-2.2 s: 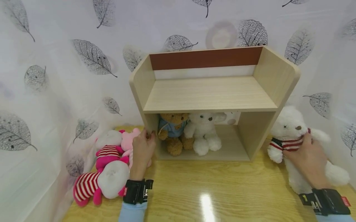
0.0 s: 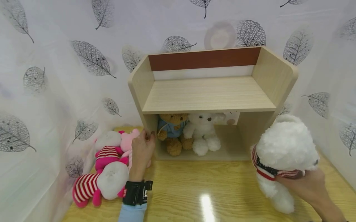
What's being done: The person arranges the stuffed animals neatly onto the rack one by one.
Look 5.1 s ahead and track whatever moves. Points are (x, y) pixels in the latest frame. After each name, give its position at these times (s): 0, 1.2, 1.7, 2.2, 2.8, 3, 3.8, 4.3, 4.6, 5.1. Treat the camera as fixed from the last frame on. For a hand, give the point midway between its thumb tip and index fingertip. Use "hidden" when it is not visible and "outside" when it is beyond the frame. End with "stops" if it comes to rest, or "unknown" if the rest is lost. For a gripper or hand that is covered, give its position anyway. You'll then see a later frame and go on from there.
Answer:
white teddy bear in striped sweater: (284, 163) (239, 148) (237, 142) (235, 137) (232, 132) (230, 129) stops
right hand: (283, 164) (235, 149) unknown

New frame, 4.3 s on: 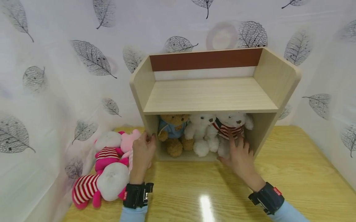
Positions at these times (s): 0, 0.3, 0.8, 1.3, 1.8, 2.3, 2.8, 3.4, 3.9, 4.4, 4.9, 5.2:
pink and white panda plush with yellow glasses: (100, 185) (100, 185) (100, 185) (100, 185) (100, 185) (100, 185) (100, 185) (104, 185) (109, 183) (118, 170) (124, 169) (122, 166)
left hand: (153, 137) (153, 138) (153, 138) (153, 138) (154, 137) (140, 145) (128, 160) (126, 179) (118, 180) (116, 162) (111, 151) (104, 157)
right hand: (223, 144) (224, 144) (224, 140) (224, 139) (228, 141) (256, 144) (272, 138) (266, 135) stops

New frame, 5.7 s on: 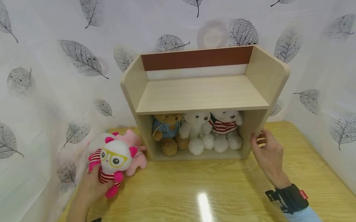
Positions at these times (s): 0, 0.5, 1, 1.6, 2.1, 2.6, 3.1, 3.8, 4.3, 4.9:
pink and white panda plush with yellow glasses: (112, 165) (112, 165) (112, 166) (117, 170) (135, 179) (167, 181) (189, 173) (210, 168) (228, 159) (240, 138)
left hand: (106, 173) (109, 172) (108, 173) (111, 177) (131, 183) (162, 184) (177, 175) (199, 169) (213, 163) (224, 148)
right hand: (256, 134) (256, 134) (256, 135) (256, 135) (256, 135) (256, 136) (256, 135) (255, 136) (256, 137) (258, 141)

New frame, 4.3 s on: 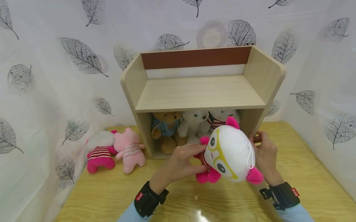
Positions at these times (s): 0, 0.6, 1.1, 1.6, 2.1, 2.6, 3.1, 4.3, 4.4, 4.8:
pink and white panda plush with yellow glasses: (225, 155) (237, 134) (245, 113) (248, 86) (233, 62) (226, 55) (229, 52) (238, 53) stops
left hand: (211, 160) (222, 146) (231, 127) (237, 101) (228, 80) (219, 69) (223, 65) (228, 67) (228, 68) (229, 73)

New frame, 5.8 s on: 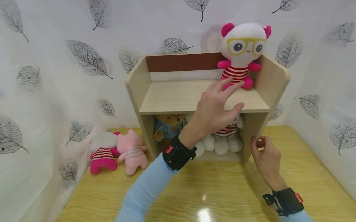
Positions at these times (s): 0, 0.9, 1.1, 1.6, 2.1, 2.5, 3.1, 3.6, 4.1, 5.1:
left hand: (243, 94) (260, 150) (258, 156) (242, 163) (214, 157) (190, 154) (156, 159) (139, 159) (136, 164) (124, 153)

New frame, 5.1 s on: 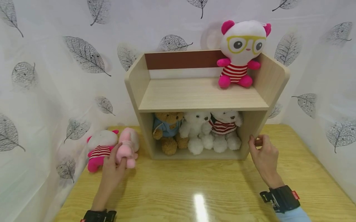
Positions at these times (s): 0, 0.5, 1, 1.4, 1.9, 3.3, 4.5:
light pink frog plush: (127, 148) (127, 153) (127, 151) (127, 151) (126, 150) (120, 146) (158, 141)
left hand: (123, 151) (119, 158) (127, 159) (125, 157) (124, 159) (118, 154) (149, 154)

